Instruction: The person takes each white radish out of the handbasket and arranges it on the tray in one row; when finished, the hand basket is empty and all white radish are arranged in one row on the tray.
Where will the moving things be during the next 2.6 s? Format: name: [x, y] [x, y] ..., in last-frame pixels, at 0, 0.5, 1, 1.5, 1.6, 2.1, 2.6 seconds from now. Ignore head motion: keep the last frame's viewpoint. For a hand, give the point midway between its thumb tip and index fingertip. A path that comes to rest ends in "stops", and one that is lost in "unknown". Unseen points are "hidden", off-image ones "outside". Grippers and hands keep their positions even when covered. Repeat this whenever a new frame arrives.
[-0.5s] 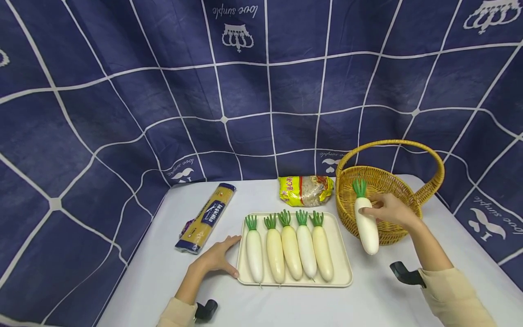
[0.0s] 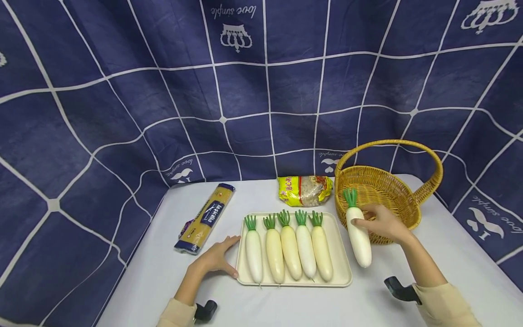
white radish with green top: [358, 234] [350, 242] [342, 246] [339, 247] [338, 247] [336, 247] [334, 247]
right hand: [356, 219] [348, 228] [338, 232] [338, 232] [336, 232] [334, 233] [336, 237]

